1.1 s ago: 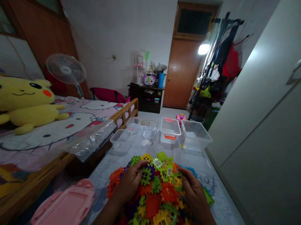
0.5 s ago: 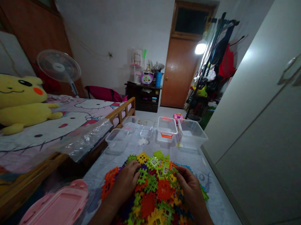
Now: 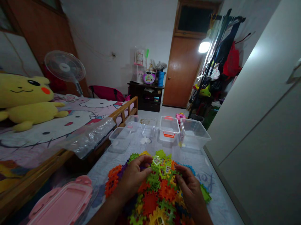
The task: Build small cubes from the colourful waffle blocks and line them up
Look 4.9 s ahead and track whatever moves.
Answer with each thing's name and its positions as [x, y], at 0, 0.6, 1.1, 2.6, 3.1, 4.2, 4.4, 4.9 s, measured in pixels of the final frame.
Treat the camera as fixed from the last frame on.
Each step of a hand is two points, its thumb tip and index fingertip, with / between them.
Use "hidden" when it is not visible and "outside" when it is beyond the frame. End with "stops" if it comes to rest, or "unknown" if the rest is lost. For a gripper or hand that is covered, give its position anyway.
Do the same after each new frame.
green open-frame waffle block: [153, 181] [160, 178] [161, 178] [199, 158] [199, 160] [201, 162] [200, 162] [198, 162]
left hand: [152, 169]/[154, 161] [163, 173]/[161, 166] [160, 175]/[160, 166] [153, 178]/[153, 168] [150, 175]/[149, 165] [151, 174]/[150, 164] [151, 176]/[150, 165] [151, 178]/[150, 167]
right hand: [176, 175]/[174, 168] [165, 174]/[161, 172] [161, 192]/[158, 165] [199, 167]/[195, 154] [200, 166]/[197, 157] [157, 175]/[154, 164] [187, 160]/[183, 151] [203, 169]/[193, 158]

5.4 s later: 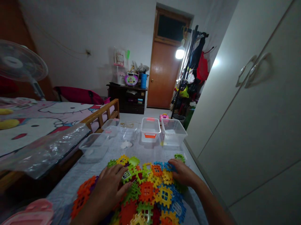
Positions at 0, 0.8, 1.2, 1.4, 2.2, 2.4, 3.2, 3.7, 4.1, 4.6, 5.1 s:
blue open-frame waffle block: [168, 167] [168, 167] [168, 167] [166, 167] [158, 166] [157, 166] [168, 156] [167, 163] [164, 157] stops
left hand: [130, 182]/[130, 171] [120, 184]/[119, 177] [120, 184]/[119, 178] stops
right hand: [175, 175]/[167, 165] [168, 163]/[165, 160] [169, 166]/[167, 157] [159, 173]/[157, 163] [162, 168]/[158, 164] [159, 170]/[156, 166] [168, 159]/[167, 155] [167, 168]/[168, 163] [166, 163]/[162, 154] stops

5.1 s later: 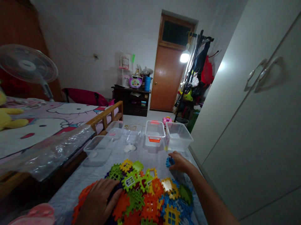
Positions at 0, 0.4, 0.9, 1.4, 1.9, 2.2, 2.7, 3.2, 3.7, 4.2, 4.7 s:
right hand: [171, 170]/[168, 158] [172, 169]/[167, 160] [171, 169]/[166, 160] [177, 160]/[173, 152] [173, 169]/[168, 159] [173, 169]/[168, 161] [177, 164]/[174, 153] [185, 165]/[183, 160] [185, 166]/[184, 163] stops

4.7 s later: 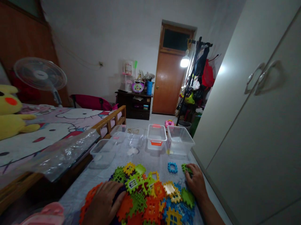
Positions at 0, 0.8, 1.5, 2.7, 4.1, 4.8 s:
green solid waffle block: [188, 198] [188, 198] [189, 191] [187, 183] [188, 167] [186, 167]
right hand: [187, 171]/[185, 166] [188, 171]/[185, 169] [186, 193]/[183, 188] [188, 190]/[186, 176] [192, 171]/[188, 160] [189, 175]/[183, 163]

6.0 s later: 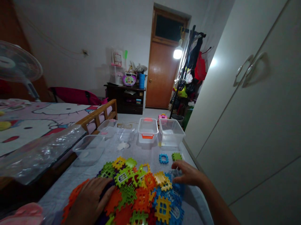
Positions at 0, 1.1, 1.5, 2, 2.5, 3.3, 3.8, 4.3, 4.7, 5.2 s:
blue solid waffle block: [176, 179] [173, 171] [174, 170] [164, 157] stops
left hand: [114, 187]/[113, 182] [114, 187]/[113, 182] [113, 188]/[113, 182] [113, 187]/[112, 182] [113, 187]/[113, 181] [112, 186]/[112, 182] [112, 185]/[111, 180] [128, 164]/[130, 156] [141, 145]/[139, 136] [145, 140]/[142, 133]
right hand: [175, 180]/[172, 170] [174, 179]/[172, 165] [176, 175]/[173, 164] [166, 162]/[163, 154] [165, 164]/[162, 152] [170, 150]/[166, 144] [170, 148]/[166, 142] unknown

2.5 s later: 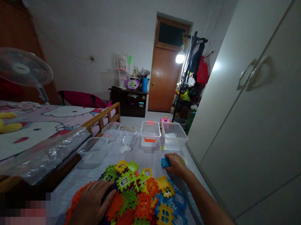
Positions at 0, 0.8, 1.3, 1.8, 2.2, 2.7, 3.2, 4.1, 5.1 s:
left hand: [115, 191]/[115, 185] [114, 189]/[114, 185] [114, 189]/[114, 183] [130, 167]/[132, 160] [143, 149]/[142, 139] [148, 143]/[145, 136] [149, 143]/[147, 135] [149, 138]/[144, 130] [130, 145]/[131, 138]
right hand: [168, 168]/[164, 156] [172, 154]/[169, 148] [172, 152]/[169, 146] unknown

